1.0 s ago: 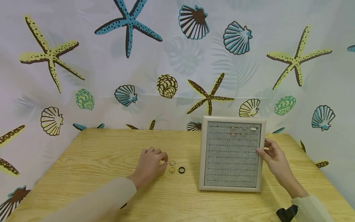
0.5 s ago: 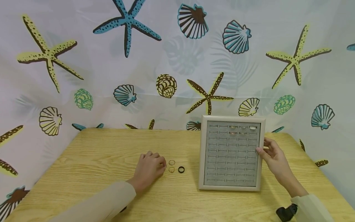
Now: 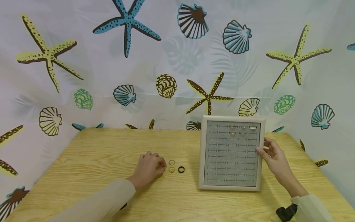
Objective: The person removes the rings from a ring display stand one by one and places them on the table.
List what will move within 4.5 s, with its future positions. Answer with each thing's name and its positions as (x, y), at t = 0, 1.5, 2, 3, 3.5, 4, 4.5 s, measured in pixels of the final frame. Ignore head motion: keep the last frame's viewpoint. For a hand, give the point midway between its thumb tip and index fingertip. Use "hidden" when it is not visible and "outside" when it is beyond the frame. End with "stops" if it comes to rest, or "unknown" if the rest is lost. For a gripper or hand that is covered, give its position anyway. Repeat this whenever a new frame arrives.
left hand: (158, 162) (184, 142) (200, 139) (218, 131) stops

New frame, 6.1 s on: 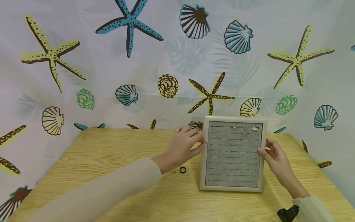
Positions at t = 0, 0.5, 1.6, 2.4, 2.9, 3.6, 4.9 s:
gold ring with pink stone: (205, 143) (184, 158) (184, 169) stops
left hand: (191, 141) (173, 154) (174, 165) (174, 164) (183, 148) (200, 131) (221, 120)
right hand: (243, 141) (243, 140) (241, 134) (241, 133) unknown

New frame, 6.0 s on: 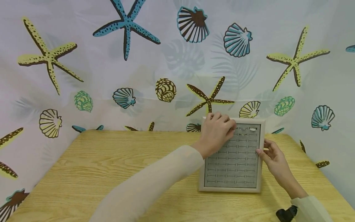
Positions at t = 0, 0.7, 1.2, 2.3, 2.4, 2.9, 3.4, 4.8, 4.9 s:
gold ring: (235, 128) (236, 130) (225, 138) (169, 168) (167, 170) (166, 175) stops
left hand: (219, 127) (220, 128) (210, 137) (161, 161) (160, 164) (158, 168) (158, 170) (181, 149) (185, 147)

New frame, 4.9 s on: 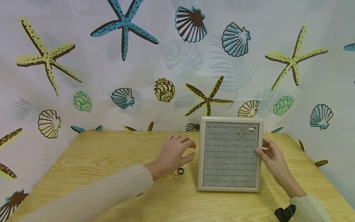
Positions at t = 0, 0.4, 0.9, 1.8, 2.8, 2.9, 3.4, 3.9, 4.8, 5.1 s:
thin decorated ring: (242, 134) (242, 134) (242, 134) (242, 134) (242, 135) (242, 135) (242, 135) (243, 137) (214, 149) (196, 151)
left hand: (184, 147) (199, 144) (217, 137) (226, 132) (226, 132) (226, 132) (226, 133) (226, 134) (200, 145) (184, 148)

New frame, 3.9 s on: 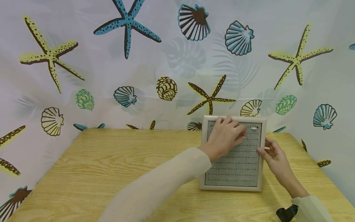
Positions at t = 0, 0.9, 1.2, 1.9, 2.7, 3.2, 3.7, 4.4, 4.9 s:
thin decorated ring: (245, 136) (216, 148) (198, 150) (165, 160) (159, 169) stops
left hand: (228, 133) (202, 144) (186, 146) (156, 157) (153, 164) (153, 164) (155, 160) (174, 142) (196, 136)

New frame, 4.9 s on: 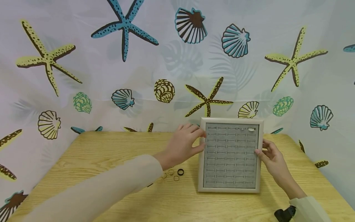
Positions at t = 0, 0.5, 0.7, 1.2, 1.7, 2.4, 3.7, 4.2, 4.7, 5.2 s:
silver ring with stone: (242, 129) (242, 129) (242, 129) (242, 129) (243, 130) (244, 130) (237, 137) (218, 149) (196, 158) (181, 167)
left hand: (194, 138) (213, 134) (218, 131) (225, 128) (228, 128) (229, 126) (222, 135) (204, 146) (185, 154) (171, 163)

